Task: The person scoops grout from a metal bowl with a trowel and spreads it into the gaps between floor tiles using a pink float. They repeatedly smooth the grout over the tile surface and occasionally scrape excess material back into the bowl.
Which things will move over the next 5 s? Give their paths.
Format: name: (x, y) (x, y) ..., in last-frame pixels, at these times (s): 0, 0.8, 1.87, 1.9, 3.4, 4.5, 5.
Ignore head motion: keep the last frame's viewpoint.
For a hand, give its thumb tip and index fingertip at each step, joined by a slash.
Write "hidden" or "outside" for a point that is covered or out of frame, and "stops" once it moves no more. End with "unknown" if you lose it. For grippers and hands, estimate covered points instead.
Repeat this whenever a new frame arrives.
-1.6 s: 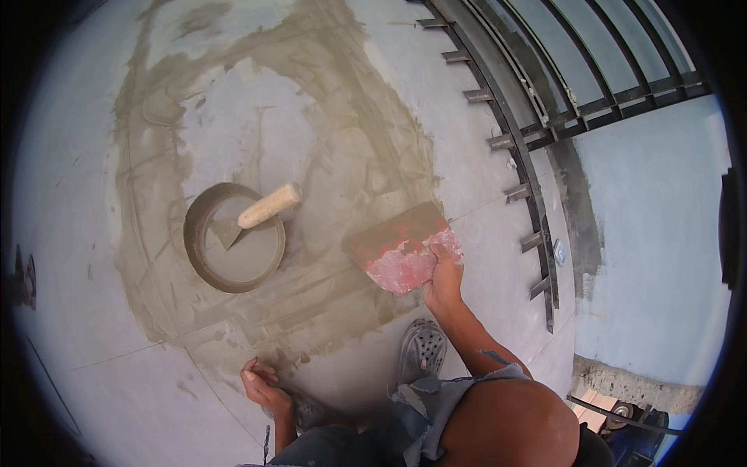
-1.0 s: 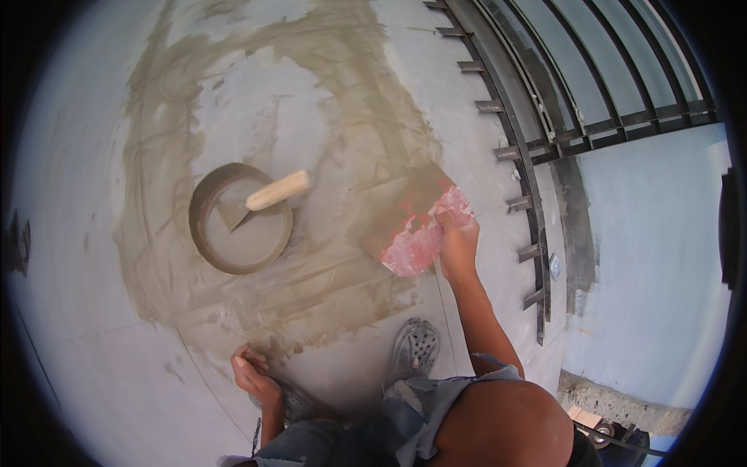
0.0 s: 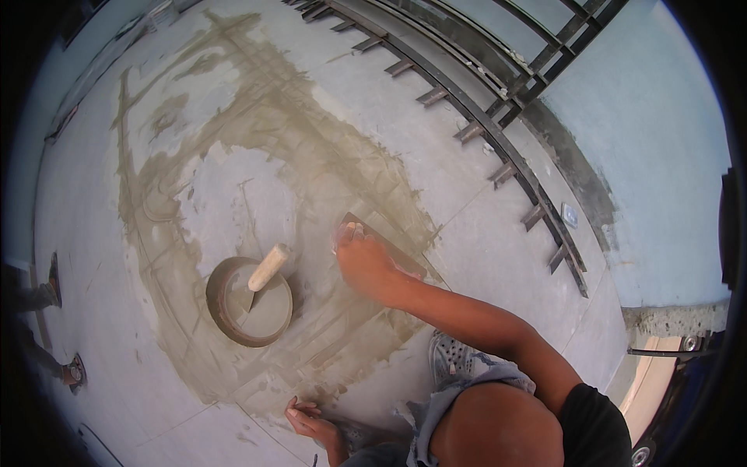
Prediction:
pink grout float: (381, 246) (440, 212) (395, 167) (391, 166) (336, 205) (336, 153) (413, 181)
right hand: (353, 258)/(354, 223) (447, 212)/(445, 194) (404, 162)/(404, 142) (400, 158)/(399, 138) (333, 228)/(317, 197) (350, 179)/(346, 151) (423, 179)/(417, 173)

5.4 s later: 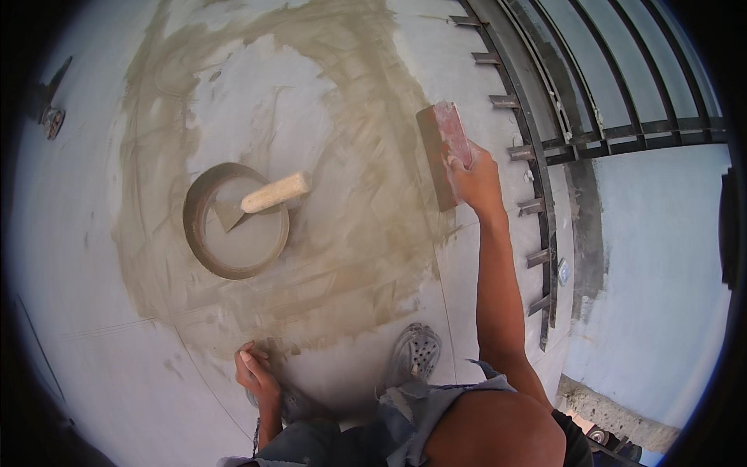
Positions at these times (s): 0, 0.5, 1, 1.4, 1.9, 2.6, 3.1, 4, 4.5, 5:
pink grout float: (445, 152) (437, 168) (429, 183) (431, 186) (451, 196) (469, 188) (462, 202) (442, 191) (443, 145) (425, 141)
right hand: (454, 159)/(452, 147) (449, 176)/(448, 156) (439, 196)/(437, 175) (447, 192)/(444, 178) (462, 201)/(463, 185) (480, 196)/(478, 181) (479, 203)/(478, 189) (457, 198)/(461, 180) (458, 143)/(460, 126) (442, 148)/(447, 127)

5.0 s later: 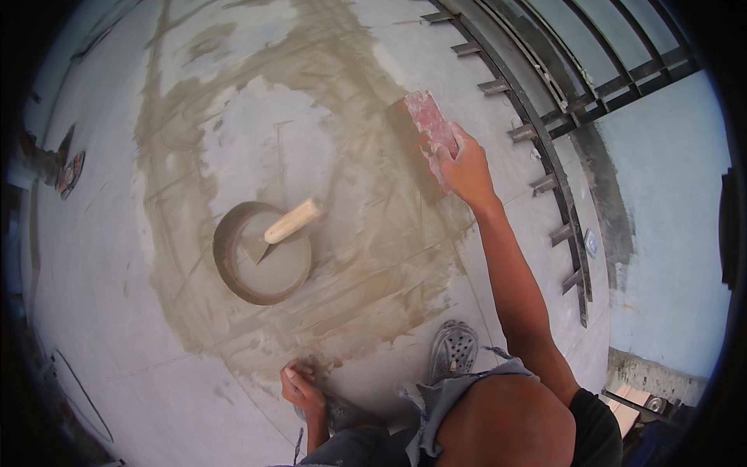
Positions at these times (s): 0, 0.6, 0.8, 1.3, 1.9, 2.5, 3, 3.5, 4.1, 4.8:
pink grout float: (424, 144) (371, 162) (372, 169) (378, 169) (379, 133) (443, 128) (415, 141) (417, 149) (426, 155) (437, 165)
right hand: (441, 147)/(442, 126) (353, 181)/(355, 146) (353, 187)/(356, 153) (359, 190)/(362, 155) (398, 171)/(398, 134) (441, 122)/(447, 114) (430, 137)/(427, 126) (436, 145)/(433, 132) (443, 153)/(446, 141) (447, 155)/(443, 150)

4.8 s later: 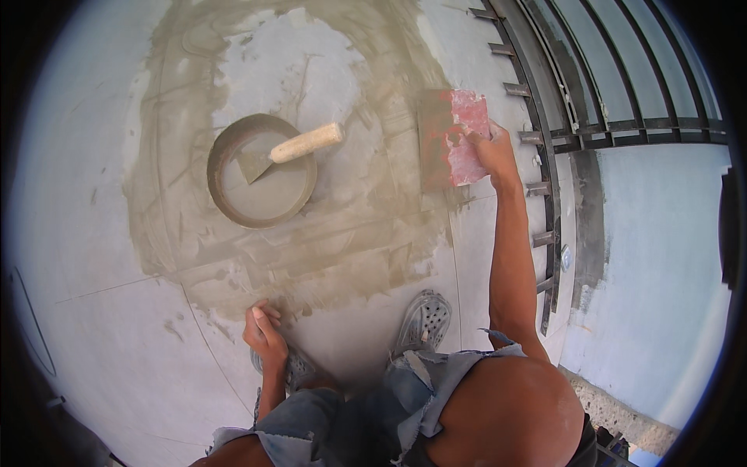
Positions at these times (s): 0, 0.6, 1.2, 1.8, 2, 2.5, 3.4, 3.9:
pink grout float: (453, 138) (443, 105) (462, 108) (470, 156) (467, 158) (468, 168) (436, 144) (448, 159)
right hand: (466, 131)/(462, 126) (454, 93)/(454, 90) (477, 101)/(477, 96) (486, 147)/(485, 138) (484, 148)/(482, 138) (485, 161)/(484, 150) (452, 135)/(452, 128) (469, 149)/(468, 142)

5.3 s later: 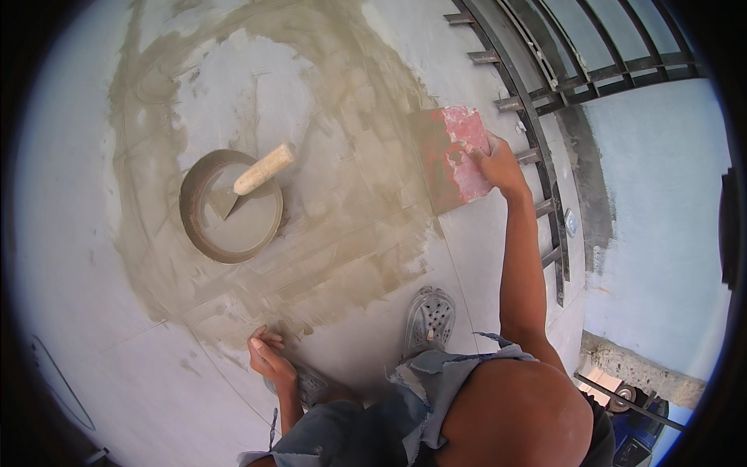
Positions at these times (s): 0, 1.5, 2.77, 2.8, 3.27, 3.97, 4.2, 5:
pink grout float: (451, 158) (410, 197) (336, 143) (329, 138) (330, 89) (298, 114) stops
round metal bowl: (231, 207) (231, 207) (231, 207) (231, 207) (231, 207) (231, 207) (231, 207) (249, 223)
wooden-handled trowel: (250, 180) (250, 180) (250, 180) (250, 180) (250, 180) (250, 180) (250, 180) (279, 219)
left hand: (251, 340)/(264, 329) (270, 331)/(280, 323) (259, 338)/(271, 332) (259, 337)/(271, 331) (264, 336)/(275, 331) (253, 323)/(265, 320) (226, 276)/(234, 274) (234, 268)/(231, 261)
right hand: (468, 147)/(467, 136) (427, 162)/(421, 161) (350, 122)/(356, 102) (350, 119)/(355, 99) (336, 75)/(313, 83) (250, 128)/(244, 121) (252, 157)/(247, 142) (296, 174)/(278, 152)

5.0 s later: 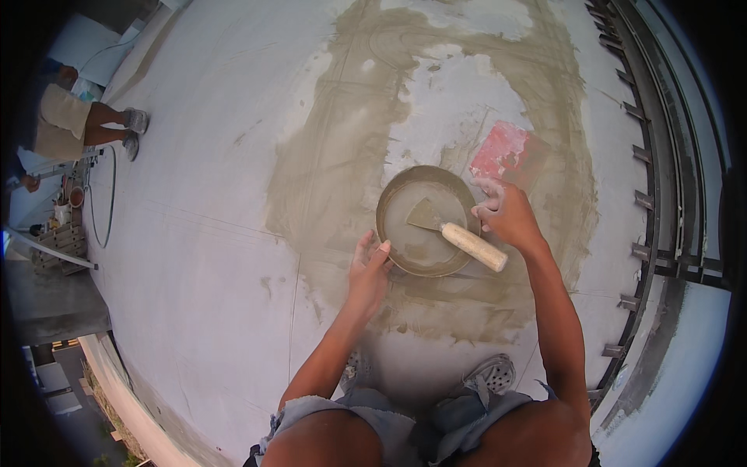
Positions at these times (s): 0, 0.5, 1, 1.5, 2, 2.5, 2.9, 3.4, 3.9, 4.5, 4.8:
round metal bowl: (428, 222) (420, 274) (407, 245) (414, 226) stops
wooden-handled trowel: (456, 236) (447, 292) (431, 263) (432, 240) (444, 238) (484, 262) (452, 289) hidden hidden hidden hidden
left hand: (385, 243)/(379, 235) (378, 290)/(377, 270) (352, 258)/(364, 248) (354, 238)/(354, 227) (350, 322)/(355, 312) (343, 326)/(351, 321) (325, 335)/(330, 325) (140, 199)/(144, 179) (81, 57)/(68, 70) (68, 100)/(53, 99) (72, 99)/(55, 100)
right hand: (482, 210)/(477, 183) (483, 266)/(480, 233) (458, 240)/(460, 209) (443, 224)/(459, 200) (428, 263)/(437, 240) (502, 282)/(492, 282) (415, 254)/(419, 248) (311, 259)/(320, 242) (299, 277)/(305, 253) (316, 276)/(319, 249) (317, 271)/(321, 242)

